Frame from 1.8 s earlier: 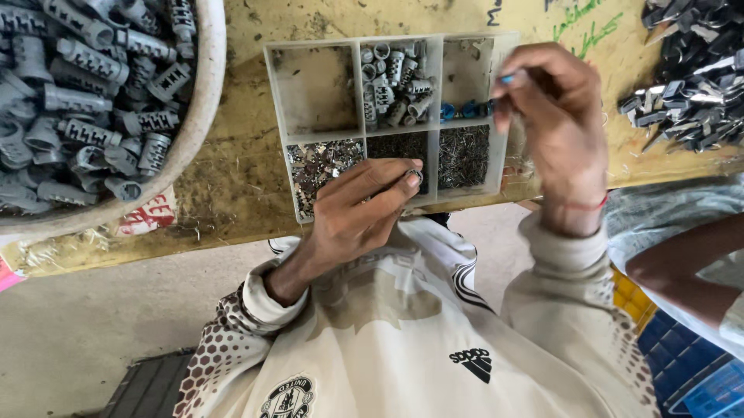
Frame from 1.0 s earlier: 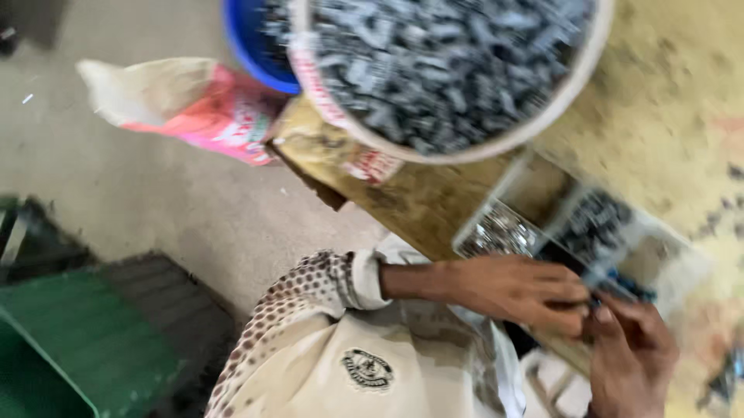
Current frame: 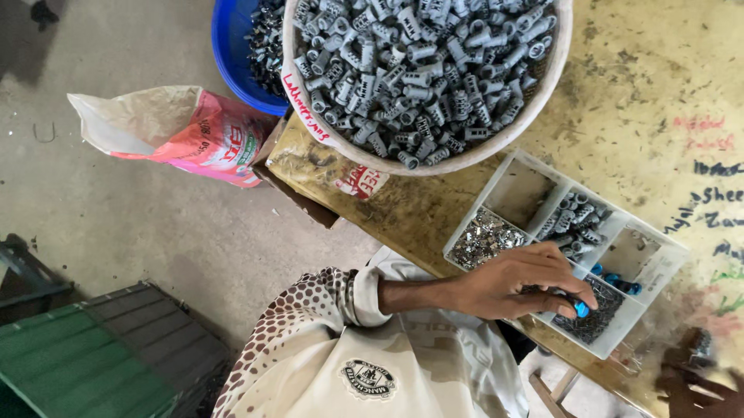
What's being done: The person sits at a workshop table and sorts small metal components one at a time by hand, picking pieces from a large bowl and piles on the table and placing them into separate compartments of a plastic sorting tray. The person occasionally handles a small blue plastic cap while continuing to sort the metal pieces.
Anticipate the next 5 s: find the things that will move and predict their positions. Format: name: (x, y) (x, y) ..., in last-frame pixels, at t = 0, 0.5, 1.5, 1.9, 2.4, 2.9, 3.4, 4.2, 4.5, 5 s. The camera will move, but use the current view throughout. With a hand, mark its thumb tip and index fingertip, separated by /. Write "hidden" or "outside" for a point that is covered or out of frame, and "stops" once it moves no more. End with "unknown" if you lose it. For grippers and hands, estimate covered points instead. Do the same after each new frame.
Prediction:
black-headed key: hidden (711, 353) (571, 320) hidden hidden hidden hidden hidden hidden hidden
small shiny metal piece: hidden hidden hidden hidden hidden (545, 285) (557, 290) hidden hidden (562, 303)
left hand: (569, 319)/(586, 306) (579, 326)/(600, 309) (550, 320)/(553, 309) (495, 266)/(493, 259) (488, 256)/(488, 249) (530, 285)/(540, 278) (543, 291)/(559, 282) (547, 301)/(550, 296) (545, 303)/(547, 299) (555, 297)/(561, 298)
right hand: (671, 338)/(715, 340) (680, 328)/(722, 347) (538, 351)/(585, 310) (584, 288)/(593, 279) (535, 292)/(537, 279) (550, 292)/(539, 281) (557, 300)/(555, 293) (588, 325)/(594, 316) (597, 324)/(602, 318) (566, 312)/(575, 306)

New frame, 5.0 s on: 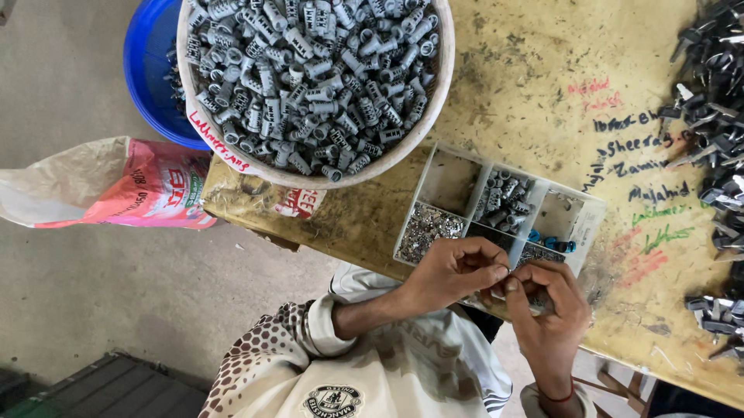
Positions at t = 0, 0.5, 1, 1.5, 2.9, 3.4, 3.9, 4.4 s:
grey metal lock barrel: hidden hidden hidden hidden (533, 198) (496, 295) (493, 288) (450, 282)
small shiny metal piece: (509, 273) (505, 271) (502, 269) (492, 266) (447, 277) hidden hidden hidden
left hand: (501, 269)/(507, 268) (494, 271)/(501, 272) (490, 272)/(494, 273) (484, 272)/(488, 266) (475, 294)/(475, 293) (484, 285)/(480, 284) (480, 283)/(472, 283) (476, 282)/(484, 268)
right hand: (515, 280)/(521, 273) (517, 280)/(519, 273) (513, 281)/(513, 274) (506, 279)/(503, 269) (527, 210)/(541, 197) (500, 290)/(502, 267) (503, 283)/(507, 277) (538, 266)/(541, 254)

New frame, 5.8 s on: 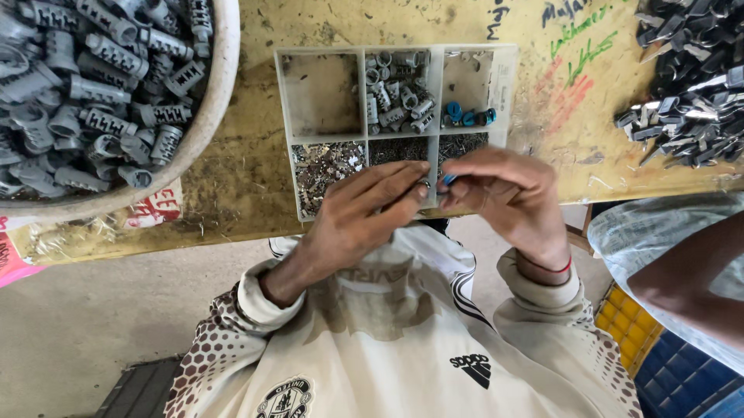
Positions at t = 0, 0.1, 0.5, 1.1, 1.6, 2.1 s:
grey metal lock barrel: (424, 185) (424, 191) (411, 189) (392, 187) (392, 193) hidden
blue-capped lock plug: (448, 180) (437, 192) (425, 189) (408, 186) (410, 193) (422, 190)
black-headed key: hidden hidden hidden hidden (576, 126) (442, 187)
left hand: (407, 204)/(415, 192) (414, 209)/(416, 199) (409, 209)/(407, 198) (407, 196)/(407, 172) (414, 204)/(410, 177) (409, 195)/(415, 171)
right hand: (461, 186)/(454, 164) (456, 194)/(449, 177) (424, 196)/(435, 180) (585, 144)/(593, 140) (562, 128)/(579, 109) (474, 182)/(471, 173)

